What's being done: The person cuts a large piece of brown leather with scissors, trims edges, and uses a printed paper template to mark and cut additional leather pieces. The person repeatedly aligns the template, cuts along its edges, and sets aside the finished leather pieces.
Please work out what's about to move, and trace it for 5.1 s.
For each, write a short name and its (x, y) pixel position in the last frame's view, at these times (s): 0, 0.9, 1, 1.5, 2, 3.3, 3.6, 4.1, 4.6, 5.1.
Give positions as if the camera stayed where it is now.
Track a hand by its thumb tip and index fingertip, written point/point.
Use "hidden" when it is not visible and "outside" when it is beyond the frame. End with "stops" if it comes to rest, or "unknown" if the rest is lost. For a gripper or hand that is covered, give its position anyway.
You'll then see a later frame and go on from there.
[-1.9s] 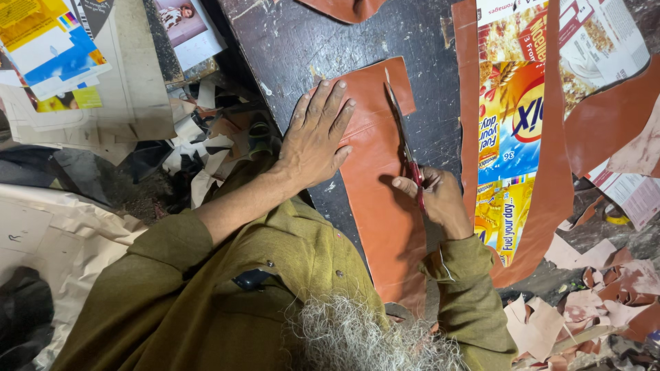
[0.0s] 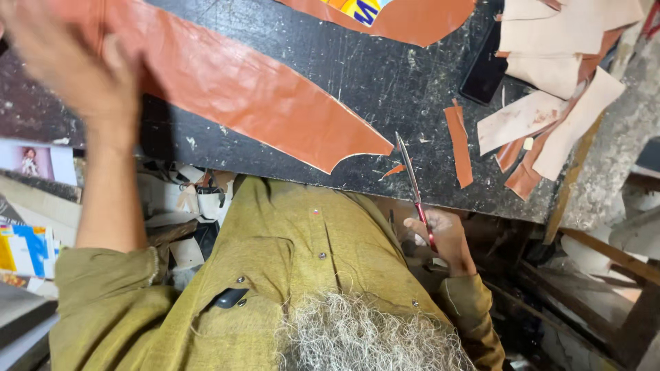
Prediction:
red-handled scissors: (418, 201) (426, 164) (424, 159) (415, 157) (404, 146) (373, 112) (373, 108) (377, 112) (370, 110) (358, 102)
long tapered brown leather piece: (222, 82) (269, 105) (269, 107) (274, 107) (268, 107) (254, 94) (259, 98) (264, 101) (260, 101) (258, 99)
left hand: (109, 33)/(28, 3) (368, 159)/(371, 150) (368, 160)/(371, 150) (366, 162)/(371, 149) (367, 164)/(372, 151) (369, 166)/(372, 156) stops
right hand: (408, 223)/(411, 228) (435, 185)/(445, 191) (431, 181)/(439, 182) (418, 181)/(439, 184) (402, 164)/(411, 167) (377, 131)/(389, 138) (376, 130)/(393, 136) (380, 135)/(400, 139) (371, 132)/(391, 139) (357, 122)/(381, 128)

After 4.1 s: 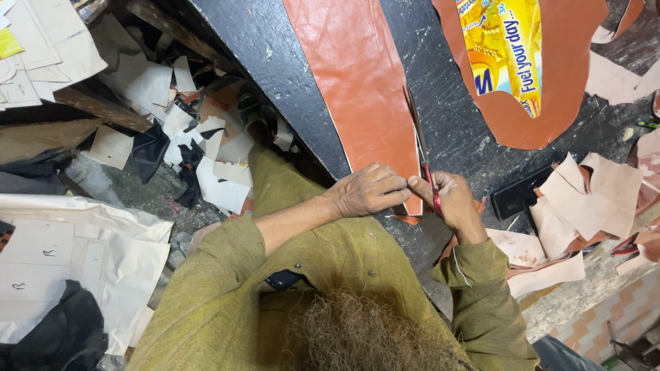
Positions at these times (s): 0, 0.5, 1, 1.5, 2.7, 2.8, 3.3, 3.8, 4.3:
red-handled scissors: (425, 162) (422, 156) (420, 142) (428, 135) (480, 198) stops
long tapered brown leather piece: (356, 77) (353, 74) (353, 71) (350, 58) (352, 58) (343, 72) (340, 72) (345, 71) (363, 61)
left hand: (395, 199)/(404, 193) (395, 198)/(403, 194) (393, 201)/(404, 195) (394, 198)/(404, 192) outside outside outside outside outside
right hand: (413, 181)/(423, 197) (408, 173)/(417, 191) (406, 157)/(419, 176) (412, 156)/(418, 171) (406, 192)/(428, 185) (408, 192)/(434, 189) (407, 193)/(426, 208) (394, 188)/(412, 203) (439, 193)/(439, 205)

